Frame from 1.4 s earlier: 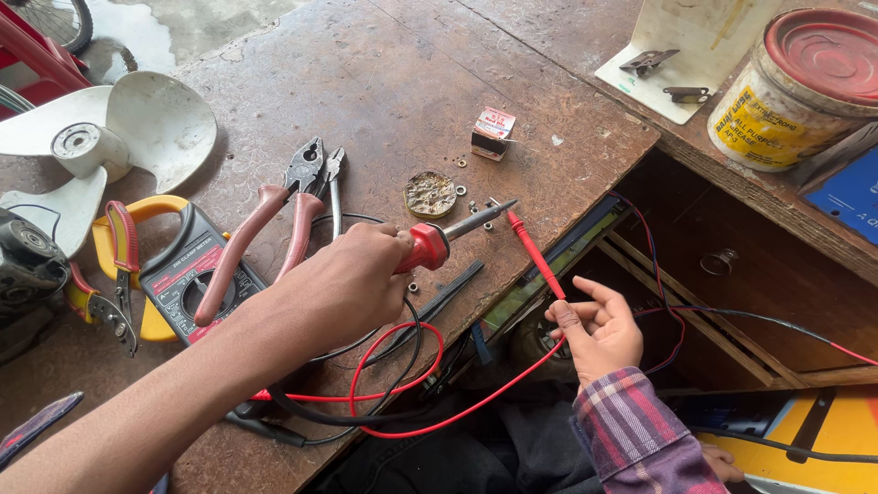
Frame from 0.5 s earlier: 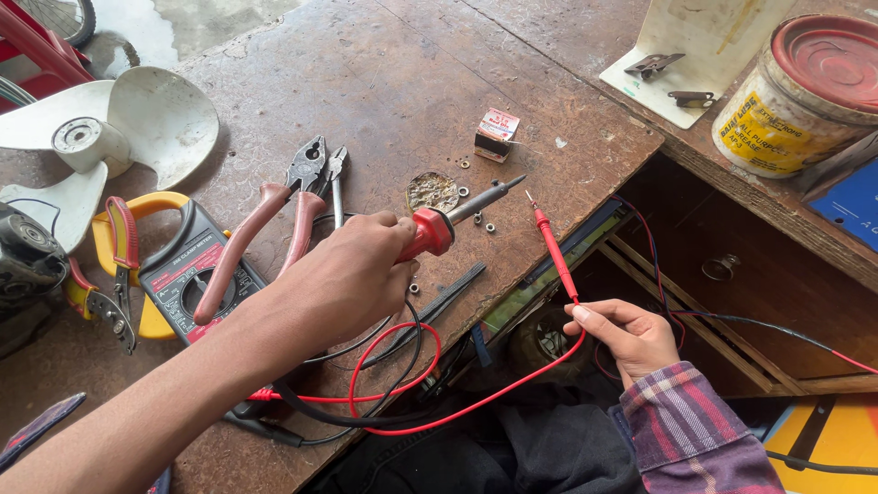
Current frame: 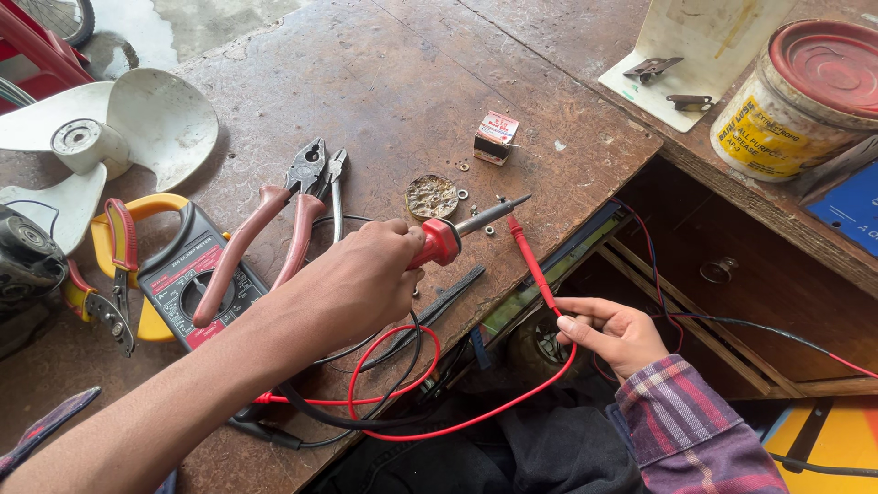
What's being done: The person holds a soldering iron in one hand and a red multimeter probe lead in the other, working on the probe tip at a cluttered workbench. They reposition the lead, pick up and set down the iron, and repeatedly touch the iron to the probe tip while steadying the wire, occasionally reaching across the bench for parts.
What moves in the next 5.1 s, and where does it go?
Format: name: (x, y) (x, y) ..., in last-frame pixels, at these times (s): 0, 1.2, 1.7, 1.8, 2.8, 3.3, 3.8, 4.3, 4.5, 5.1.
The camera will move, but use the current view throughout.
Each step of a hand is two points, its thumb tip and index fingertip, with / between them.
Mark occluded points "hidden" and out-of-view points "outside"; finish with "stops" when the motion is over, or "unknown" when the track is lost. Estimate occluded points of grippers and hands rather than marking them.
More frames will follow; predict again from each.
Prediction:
red-handled soldering iron: (435, 243) (437, 247) (437, 245) (438, 241) (441, 250) (436, 225) (390, 143) (402, 155) (400, 161) (404, 173)
red multimeter probe with lead: (532, 263) (543, 267) (545, 267) (546, 267) (550, 269) (559, 267) (534, 175) (483, 177) (487, 171) (467, 153)
left hand: (418, 274)/(412, 269) (406, 285)/(407, 273) (408, 286)/(407, 270) (411, 278)/(410, 266) (407, 286)/(412, 273) (418, 264)/(411, 244) (385, 169)/(373, 151) (430, 189)/(385, 159) (447, 195)/(389, 166) (483, 166)/(464, 177)
right hand: (566, 324)/(558, 304) (553, 327)/(570, 331) (560, 333)/(574, 336) (559, 332)/(573, 334) (565, 333)/(580, 335) (565, 335)/(570, 336) (537, 246)/(539, 238) (502, 235)/(512, 235) (500, 235)/(509, 236) (480, 255)/(489, 252)

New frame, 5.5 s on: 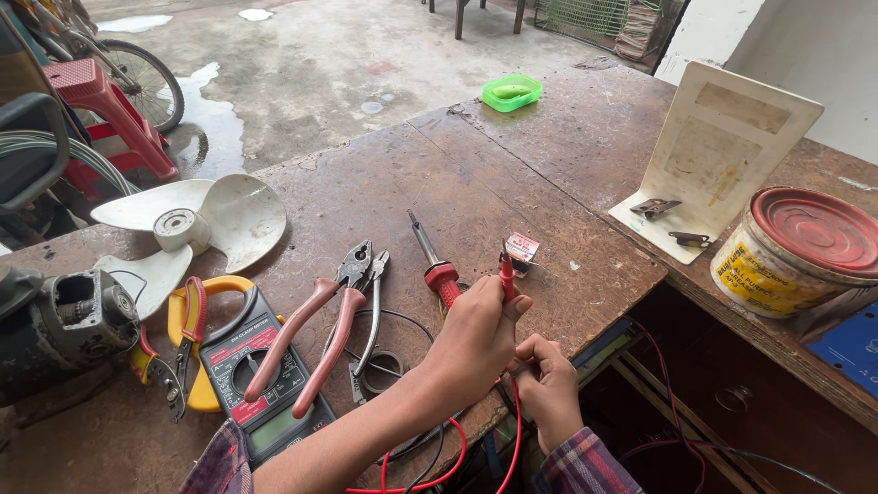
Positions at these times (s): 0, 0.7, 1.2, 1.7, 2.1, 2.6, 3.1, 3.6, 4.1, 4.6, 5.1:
red multimeter probe with lead: (508, 281) (509, 290) (510, 281) (501, 277) (495, 279) (487, 278) (499, 313) (503, 327) stops
bare metal cutting pliers: (375, 303) (375, 303) (375, 303) (375, 303) (375, 303) (375, 303) (375, 303) (375, 303) (382, 293) (389, 296) (388, 271)
left hand: (521, 300)/(510, 300) (501, 329)/(516, 292) (506, 298)/(499, 273) (501, 292)/(494, 282) (511, 286)/(483, 286) (495, 284)/(482, 282) (508, 329)/(478, 328) (400, 359)/(345, 322) (388, 348)/(375, 319) (392, 319)/(375, 330) (389, 295)/(378, 321)
right hand: (511, 362)/(514, 362) (514, 355)/(501, 338) (511, 345)/(503, 344) (503, 360)/(504, 363) (503, 363)/(512, 368) (498, 355)/(493, 336) (509, 349)/(496, 354) (510, 361)/(503, 368) stops

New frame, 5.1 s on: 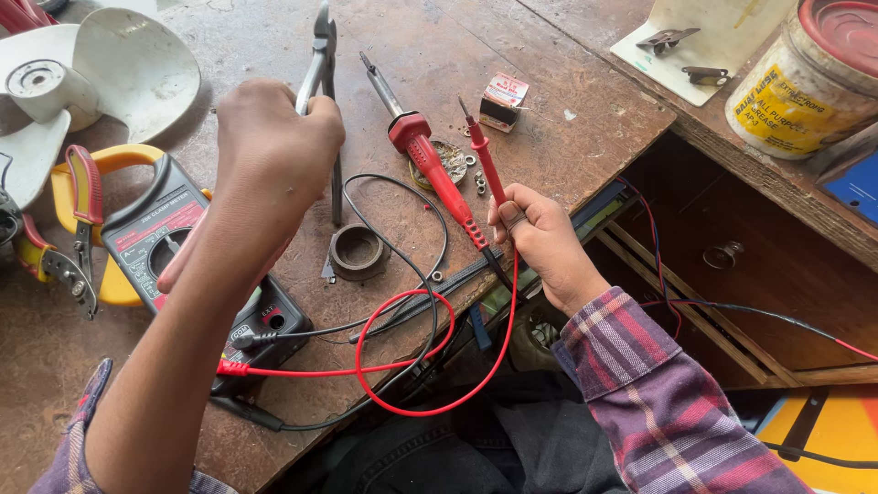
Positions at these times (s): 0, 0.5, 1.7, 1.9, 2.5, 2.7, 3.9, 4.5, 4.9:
red multimeter probe with lead: (488, 166) (494, 161) (524, 150) (523, 147) (510, 155) (507, 153) (506, 167) (548, 153) (541, 150)
bare metal cutting pliers: (320, 75) outside (434, 95) (451, 103) (444, 137) (445, 143) (452, 167) (495, 140) (501, 134)
left hand: (321, 104)/(313, 150) outside/(288, 59) (403, 153)/(410, 126) (407, 162)/(429, 123) (370, 193)/(410, 138) (359, 184)/(403, 139) (372, 227)/(399, 182) (422, 182)/(448, 137) (426, 189)/(453, 140)
right hand: (496, 207)/(493, 222) (502, 199)/(498, 216) (525, 191)/(510, 205) (523, 190)/(509, 206) (513, 184)/(499, 201) (506, 174)/(491, 195) (543, 148)/(499, 203) (569, 147)/(544, 173) (574, 147)/(527, 180)

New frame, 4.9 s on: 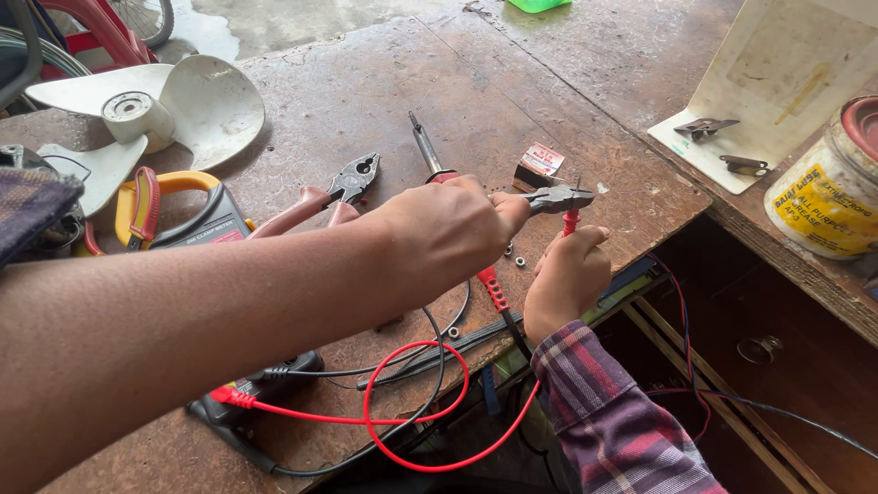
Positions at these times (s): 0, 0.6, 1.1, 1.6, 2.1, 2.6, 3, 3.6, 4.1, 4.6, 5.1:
red multimeter probe with lead: (569, 225) (580, 247) (580, 249) (583, 252) (586, 252) (578, 251) (576, 252) (573, 258) (546, 292) stops
bare metal cutting pliers: (532, 203) (528, 208) (521, 223) (541, 230) (544, 211) (541, 198) (543, 191) (400, 221) (377, 234) (402, 235) (366, 232)
left hand: (452, 251)/(484, 208) (434, 283)/(504, 222) (429, 297)/(497, 236) (438, 305)/(494, 245) (442, 283)/(511, 219) (456, 282)/(517, 214) (459, 269)/(507, 217) (344, 296)/(378, 241) (359, 285)/(355, 230) (399, 267)/(386, 223) (494, 317)/(530, 284)
right hand: (602, 226)/(553, 252) (609, 232)/(582, 277) (608, 237)/(582, 278) (613, 237)/(584, 284) (614, 240)/(586, 284) (608, 238)/(581, 284) (608, 239)/(578, 285) (613, 240)/(575, 289) (589, 260)/(551, 321) stops

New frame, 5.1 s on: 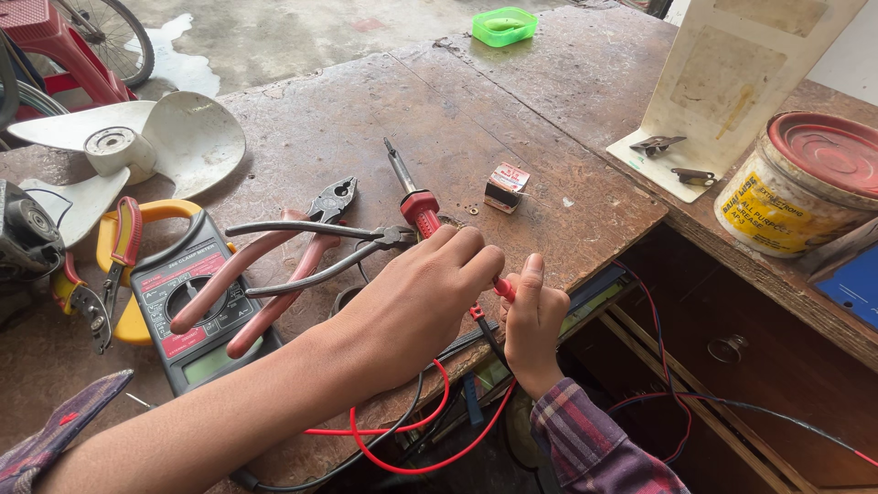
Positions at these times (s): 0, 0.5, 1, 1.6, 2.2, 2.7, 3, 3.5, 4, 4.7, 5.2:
red multimeter probe with lead: (505, 290) (501, 290) (505, 291) (496, 284) (495, 280) (491, 276) (489, 278) (490, 272) (481, 270) (480, 267) (471, 278)
left hand: (456, 308)/(485, 276) (453, 311)/(484, 277) (457, 293)/(476, 267) (441, 273)/(444, 264) (444, 278)/(448, 266) (440, 293)/(460, 266) (437, 295)/(461, 269) (457, 278)/(463, 257) (428, 267)/(446, 253) (444, 268)/(445, 256) (417, 261)/(437, 250)
right hand: (538, 259)/(514, 314) (532, 260)/(508, 312) (533, 263)/(501, 305) (521, 255)/(497, 295) (520, 255)/(494, 283) (523, 254)/(488, 282) (519, 255)/(490, 289) (522, 249)/(489, 286) (516, 246)/(488, 278) (513, 243)/(485, 274) (504, 253)/(482, 298)

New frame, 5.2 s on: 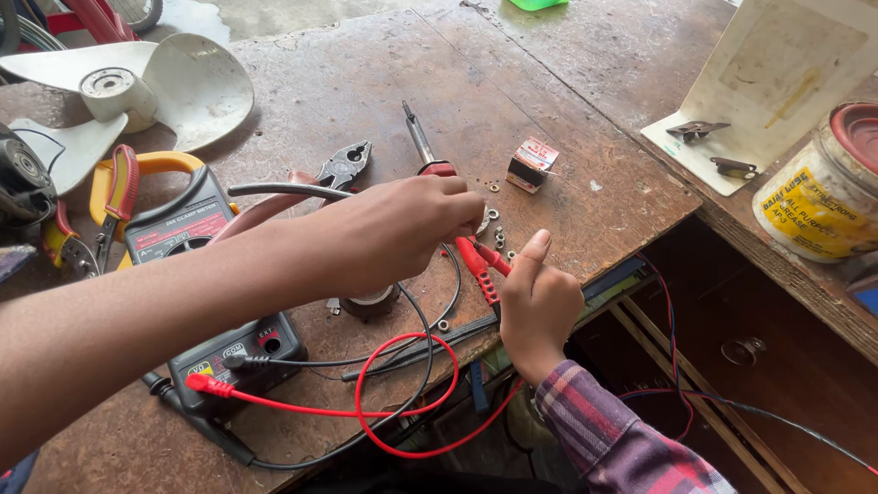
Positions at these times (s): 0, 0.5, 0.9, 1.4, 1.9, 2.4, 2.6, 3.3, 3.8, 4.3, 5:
red multimeter probe with lead: (497, 262) (489, 264) (485, 264) (534, 264) (535, 259) (519, 265) (526, 260) (544, 281) (557, 297) (570, 260) (563, 243)
left hand: (443, 241)/(467, 230) (416, 271)/(449, 246) (421, 264)/(442, 245) (482, 253)/(502, 247) (486, 243)/(499, 241) (485, 244)/(496, 235) (491, 246)/(508, 239) (494, 255)/(488, 248) (530, 242)/(539, 235) (555, 237)/(561, 234) (529, 237)/(553, 220)
right hand: (538, 237)/(506, 284) (532, 241)/(500, 282) (510, 243)/(500, 290) (514, 265)/(508, 274) (515, 259)/(508, 267) (506, 265)/(502, 284) (504, 260)/(511, 284) (503, 254)/(520, 272) (538, 248)/(520, 282) (553, 239)/(547, 278) (544, 236)/(544, 276)

